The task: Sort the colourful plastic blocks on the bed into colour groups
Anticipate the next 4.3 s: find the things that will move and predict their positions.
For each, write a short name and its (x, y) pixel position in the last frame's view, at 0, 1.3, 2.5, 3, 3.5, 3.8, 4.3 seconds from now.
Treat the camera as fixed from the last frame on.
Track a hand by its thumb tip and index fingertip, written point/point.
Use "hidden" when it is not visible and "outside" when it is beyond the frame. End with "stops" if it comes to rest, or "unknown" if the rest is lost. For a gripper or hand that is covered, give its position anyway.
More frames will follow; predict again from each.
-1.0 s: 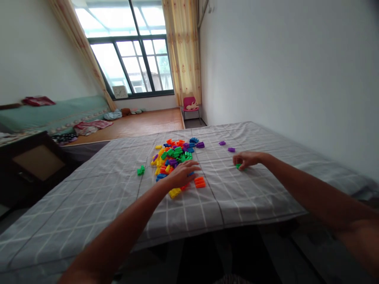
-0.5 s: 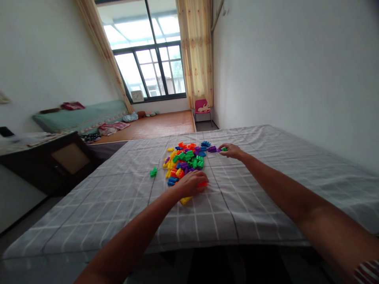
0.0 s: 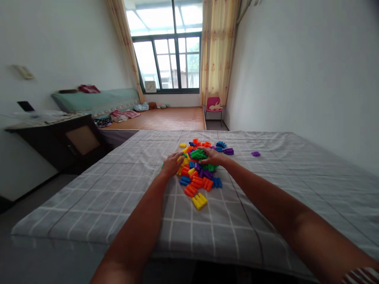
pile of colourful plastic blocks: (198, 163) (195, 162) (188, 158) (180, 158) (179, 160) (177, 158) (185, 160)
left hand: (183, 157)/(185, 153) (202, 173)/(205, 169) (227, 180)/(228, 175) (204, 160)/(200, 163) (237, 157)/(237, 154) (214, 163)/(214, 161) (206, 195)/(212, 187)
right hand: (200, 164)/(197, 149) (218, 141)/(218, 139) (249, 156)/(246, 156) (249, 159)/(244, 157) stops

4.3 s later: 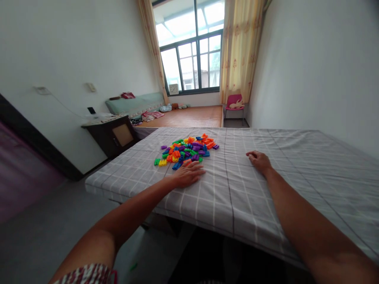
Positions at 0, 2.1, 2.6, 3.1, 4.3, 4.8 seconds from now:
pile of colourful plastic blocks: (187, 151) (199, 155) (200, 156) hidden (204, 158) (203, 158)
left hand: (199, 179)/(206, 174) (200, 149)/(203, 150) (178, 137)/(179, 140) unknown

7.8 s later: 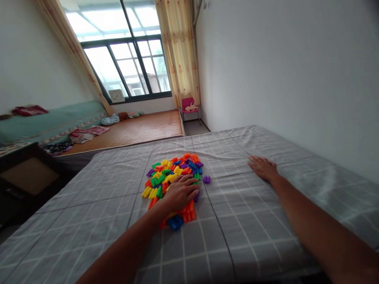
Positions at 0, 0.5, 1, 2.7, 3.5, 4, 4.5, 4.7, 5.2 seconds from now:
orange plastic block: hidden hidden hidden hidden hidden (211, 152) (219, 153) (221, 145) (221, 150)
left hand: (198, 192)/(202, 189) (192, 184)/(194, 183) (153, 171)/(156, 172) (148, 176)/(156, 174) stops

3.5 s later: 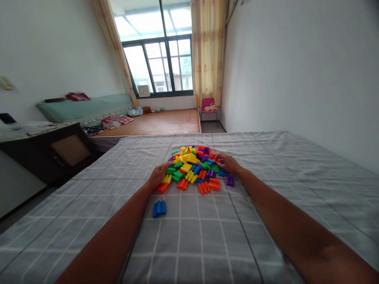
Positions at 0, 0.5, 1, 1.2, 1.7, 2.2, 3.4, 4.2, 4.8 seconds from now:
orange plastic block: hidden (234, 151) (242, 155) (246, 146) (244, 151) (246, 152) stops
right hand: (217, 163)/(214, 160) (234, 153)/(231, 151) (243, 157)/(240, 153) (244, 150)/(243, 147) (247, 153)/(249, 145) (246, 154)/(248, 150) (250, 147)/(250, 143) stops

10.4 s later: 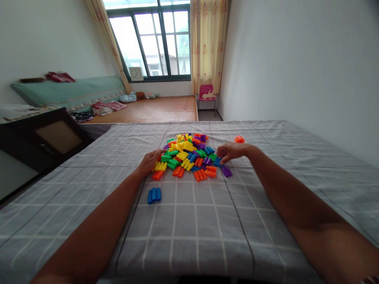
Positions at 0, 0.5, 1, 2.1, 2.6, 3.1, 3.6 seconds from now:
blue plastic block: (217, 162) (217, 162) (225, 160) (243, 173) stops
green plastic block: (212, 156) (212, 156) (214, 154) (223, 150) (226, 155) stops
right hand: (221, 164)/(220, 158) (213, 158)/(210, 151) (217, 158)/(212, 151) (225, 152)/(220, 147) (224, 150)/(222, 149) (198, 156)/(192, 154) (172, 172)/(166, 171)

